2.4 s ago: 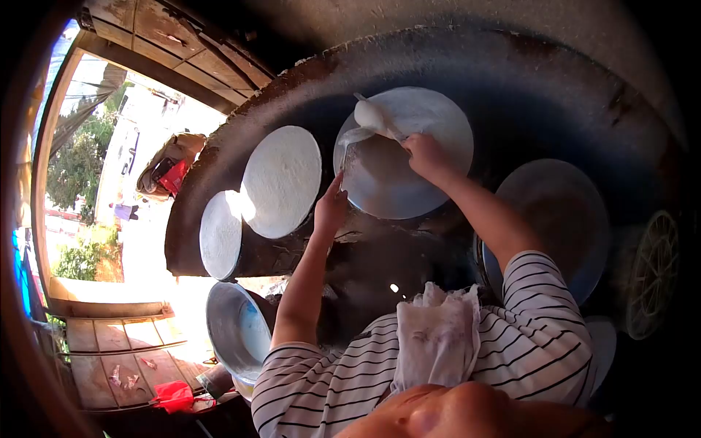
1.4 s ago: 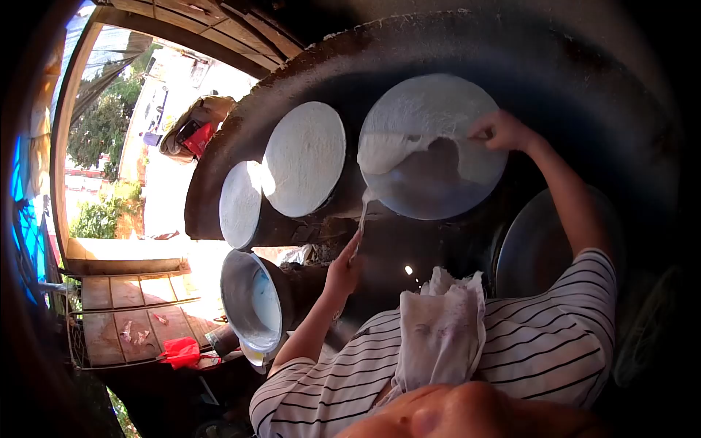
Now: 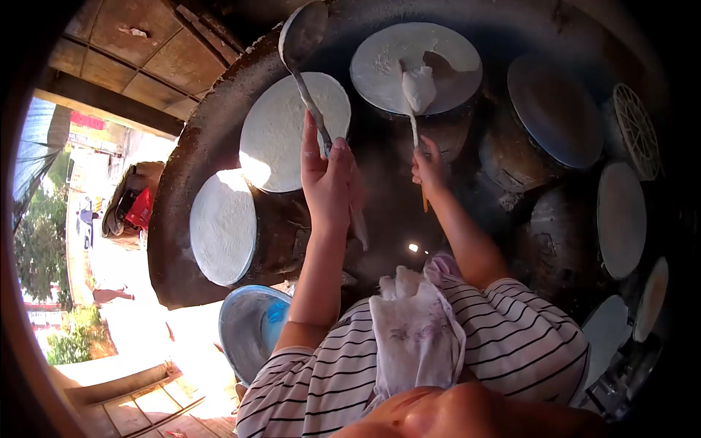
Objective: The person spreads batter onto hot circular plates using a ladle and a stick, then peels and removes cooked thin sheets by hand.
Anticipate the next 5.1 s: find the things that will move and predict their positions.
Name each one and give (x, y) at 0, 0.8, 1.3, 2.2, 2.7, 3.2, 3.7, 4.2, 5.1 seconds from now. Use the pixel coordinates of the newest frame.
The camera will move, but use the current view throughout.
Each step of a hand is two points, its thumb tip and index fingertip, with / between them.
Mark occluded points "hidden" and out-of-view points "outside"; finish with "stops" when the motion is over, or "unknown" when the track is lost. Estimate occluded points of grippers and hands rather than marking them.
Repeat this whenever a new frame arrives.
metal ladle: (315, 115) (389, 75) (457, 35) (445, 81) (509, 57) (607, 143) (587, 100) (544, 71) (538, 84)
long flat wooden spreading stick: (414, 126) (464, 94) (506, 81) (442, 69) (474, 165) (594, 176) (604, 129) (599, 128) (603, 105)
left hand: (342, 146)/(313, 117) (406, 116)/(386, 87) (459, 41)/(455, 28) (442, 69)/(438, 80) (504, 59)/(500, 81) (604, 141)/(600, 145) (590, 108)/(590, 101) (537, 76)/(543, 66) (531, 99)/(537, 82)
right hand: (414, 149)/(418, 139) (482, 123)/(476, 114) (510, 114)/(507, 98) (481, 112)/(478, 98) (492, 189)/(491, 173) (577, 197)/(581, 192) (587, 161)/(592, 152) (584, 161)/(587, 150) (611, 151)/(610, 138)

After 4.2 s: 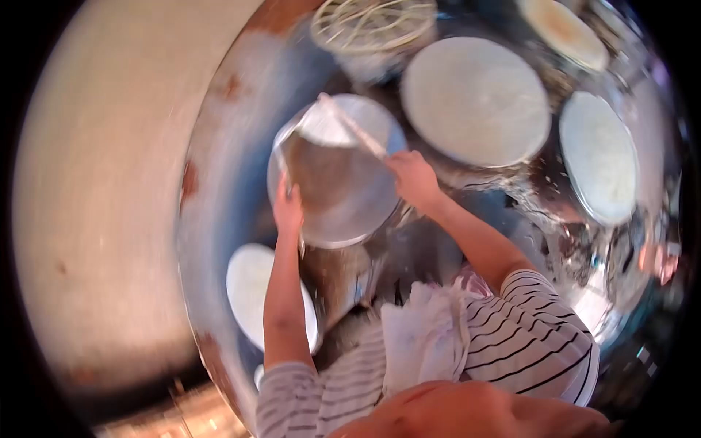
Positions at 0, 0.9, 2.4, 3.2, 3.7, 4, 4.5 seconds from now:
metal ladle: (286, 177) (298, 227) (358, 264) (299, 305) (295, 367) (306, 352) (335, 248)
long flat wooden spreading stick: (359, 134) (329, 121) (354, 174) (340, 242) (368, 212) (401, 215) (402, 159)
left hand: (291, 192)/(280, 176) (315, 244)/(296, 228) (387, 274)/(360, 271) (345, 318)/(300, 308) (341, 376)/(299, 366) (341, 366)/(304, 354) (368, 271)/(330, 248)
right hand: (397, 176)/(385, 167) (392, 127)/(374, 125) (389, 129)/(374, 138) (382, 250)/(374, 240) (379, 233)/(376, 223) (433, 238)/(426, 230) (447, 182)/(437, 177)

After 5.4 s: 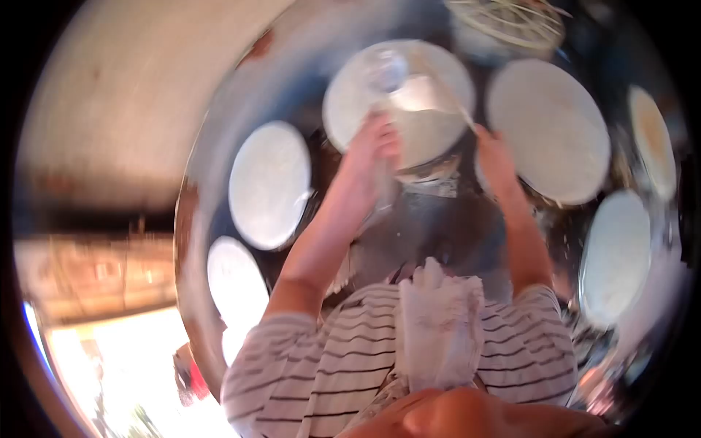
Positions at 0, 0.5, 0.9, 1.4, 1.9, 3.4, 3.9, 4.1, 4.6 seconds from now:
metal ladle: (384, 118) (412, 151) (361, 157) outside (334, 423) (248, 404) hidden hidden hidden
long flat wooden spreading stick: (451, 96) (417, 140) (433, 175) (301, 231) (303, 370) (216, 320) (214, 260) (264, 235) hidden
thin round cooked sheet: (233, 344) (233, 344) (233, 344) (233, 344) (233, 344) (204, 377) (264, 332) (314, 340) (587, 125)
left hand: (383, 111)/(381, 114) (412, 148)/(408, 152) (360, 156)/(363, 185) (273, 402)/(264, 389) (342, 409)/(343, 410) (207, 385)/(191, 384) (256, 395)/(250, 395) (276, 413)/(277, 427) unknown
right hand: (486, 141)/(481, 128) (439, 189)/(438, 174) (455, 172)/(451, 157) (345, 238)/(336, 227) (340, 366)/(327, 362) (235, 315)/(235, 311) (247, 305)/(248, 297) (315, 305)/(320, 292) (666, 143)/(668, 134)

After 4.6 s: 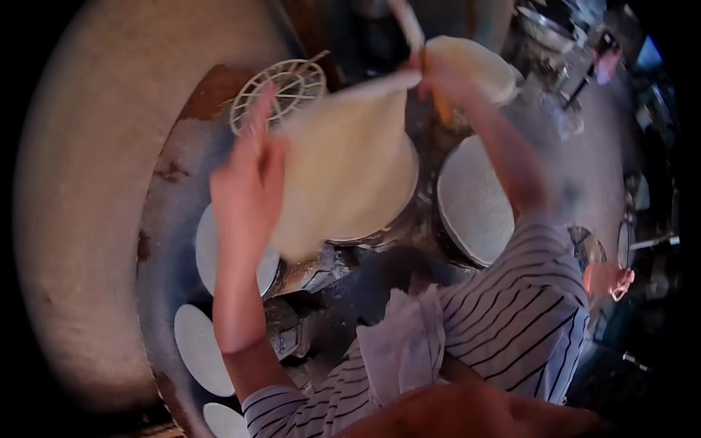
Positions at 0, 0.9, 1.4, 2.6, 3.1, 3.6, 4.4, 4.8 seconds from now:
long flat wooden spreading stick: (414, 38) (509, 81) (459, 166) (594, 184) (473, 181) (449, 232) (422, 250) (455, 216)
thin round cooked sheet: (334, 164) (465, 76) stops
thin round cooked sheet: (478, 199) (478, 199) (478, 199) (520, 185) (499, 199) stops
thin round cooked sheet: (389, 197) (389, 197) (389, 197) (389, 197) (389, 197) (389, 197) (331, 183) (328, 156)
left hand: (276, 146)/(268, 91) (354, 89)/(354, 78) (302, 183)/(288, 170) (472, 144)/(462, 111) (375, 228)/(375, 210) (348, 242)/(348, 237) (362, 229)/(359, 223) (326, 179)/(321, 180)
right hand: (413, 81)/(410, 70) (513, 96)/(514, 90) (503, 189)/(502, 178) (585, 189)/(591, 190) (521, 225)/(520, 212) (491, 277)/(492, 264) (478, 288)/(478, 274) (491, 278)/(493, 263)

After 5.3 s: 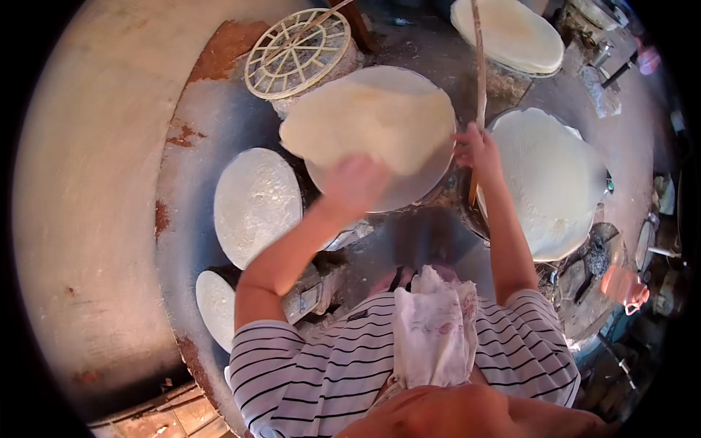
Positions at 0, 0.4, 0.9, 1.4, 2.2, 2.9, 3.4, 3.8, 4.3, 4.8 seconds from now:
metal ladle: hidden hidden hidden hidden hidden hidden hidden hidden (388, 432) outside
long flat wooden spreading stick: (481, 93) (480, 82) (477, 78) (633, 188) (620, 165) outside (323, 5) (248, 129) (324, 421) outside
thin round cooked sheet: (367, 126) (388, 140) (387, 129) (506, 153) (550, 185) (251, 24) (294, 51) stops
left hand: (384, 181)/(384, 172) (326, 118)/(307, 107) (327, 101)/(323, 98) (498, 66)/(494, 59) (545, 120)/(541, 116) (195, 33)/(194, 31) (251, 121)/(249, 112) (327, 330)/(315, 330) (366, 431)/(373, 429) outside
right hand: (471, 126)/(464, 137) (461, 129)/(466, 136) (452, 123)/(458, 113) (586, 192)/(601, 212) (610, 182)/(613, 181) outside (328, 38)/(329, 38) (311, 169)/(307, 173) (331, 402)/(325, 405) outside

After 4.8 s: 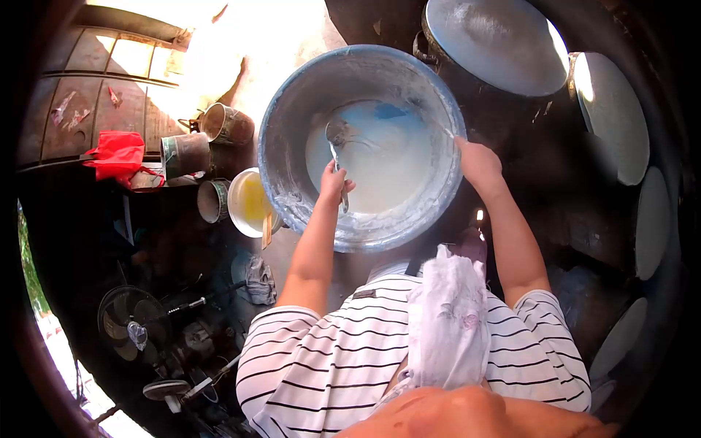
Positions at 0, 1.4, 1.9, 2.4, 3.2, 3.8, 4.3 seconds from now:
metal ladle: (336, 160) (122, 257) (359, 252) outside outside outside outside
long flat wooden spreading stick: (444, 129) (340, 268) (439, 275) outside outside outside outside
left hand: (343, 169)/(333, 160) (119, 244)/(146, 287) (329, 261)/(362, 249) outside outside outside outside
right hand: (464, 148)/(461, 145) (410, 356)/(408, 305) (409, 332)/(415, 311) outside (421, 426)/(419, 433) (427, 428)/(426, 433) outside

